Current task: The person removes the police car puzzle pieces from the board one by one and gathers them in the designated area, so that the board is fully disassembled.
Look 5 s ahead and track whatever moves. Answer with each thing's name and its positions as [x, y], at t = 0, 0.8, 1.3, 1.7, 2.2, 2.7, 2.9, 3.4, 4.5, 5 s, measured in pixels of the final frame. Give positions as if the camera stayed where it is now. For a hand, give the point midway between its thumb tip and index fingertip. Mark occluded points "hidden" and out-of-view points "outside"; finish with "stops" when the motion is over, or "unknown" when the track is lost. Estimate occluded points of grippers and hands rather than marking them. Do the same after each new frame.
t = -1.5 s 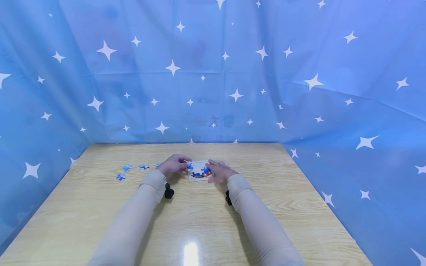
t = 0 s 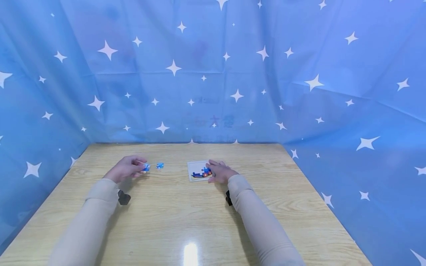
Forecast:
blue and white puzzle piece: [146, 168] [143, 175] stops
left hand: [150, 165] [146, 171] [145, 172] [144, 170] [152, 166] [168, 166] [175, 167] [184, 166] [198, 168] [201, 169]

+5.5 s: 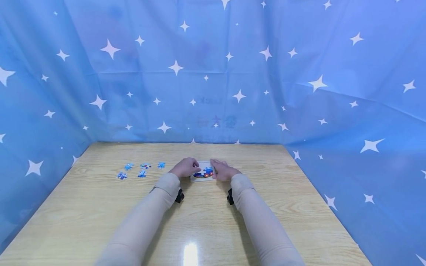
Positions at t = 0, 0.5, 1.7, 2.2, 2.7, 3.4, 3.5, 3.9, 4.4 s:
bright blue puzzle piece: [208, 171] [208, 171] [210, 169] [210, 169] [208, 167] [197, 164] [195, 164] [182, 165] [166, 167]
left hand: [205, 169] [210, 170] [213, 166] [215, 166] [213, 165] [201, 161] [198, 161] [186, 162] [170, 164]

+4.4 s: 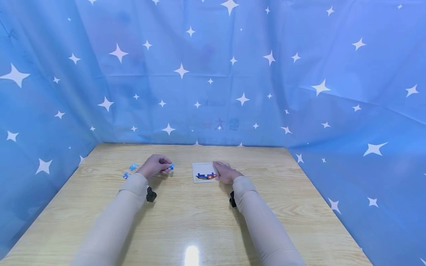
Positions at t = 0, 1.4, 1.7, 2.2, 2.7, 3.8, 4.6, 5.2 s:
bright blue puzzle piece: [170, 168] [164, 176] stops
left hand: [174, 165] [167, 175] [166, 175] [172, 170] [187, 171] [204, 177] stops

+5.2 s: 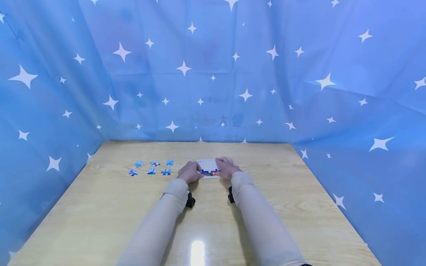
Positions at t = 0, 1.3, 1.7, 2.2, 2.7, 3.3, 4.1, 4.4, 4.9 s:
dark blue and tan puzzle piece: [204, 172] [205, 171] [205, 171] [203, 171] [204, 171] [203, 170] [190, 165] [183, 165] [170, 165]
left hand: [207, 174] [206, 173] [206, 173] [207, 171] [208, 170] [207, 170] [194, 164] [187, 164] [173, 164]

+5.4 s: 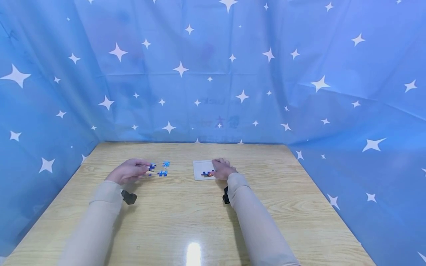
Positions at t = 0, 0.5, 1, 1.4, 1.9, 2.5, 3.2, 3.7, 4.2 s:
dark blue and tan puzzle piece: [152, 168] [132, 173] [124, 184] stops
left hand: [154, 167] [135, 173] [126, 182] [125, 183] [124, 182] [130, 174] [145, 172] [157, 170] [170, 169]

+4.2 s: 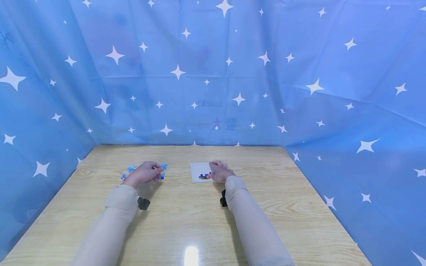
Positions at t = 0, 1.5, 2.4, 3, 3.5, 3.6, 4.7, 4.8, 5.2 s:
left hand: [167, 171] [200, 170] [206, 174] [207, 175] [208, 174] [208, 174] [203, 172] [202, 172] [199, 171]

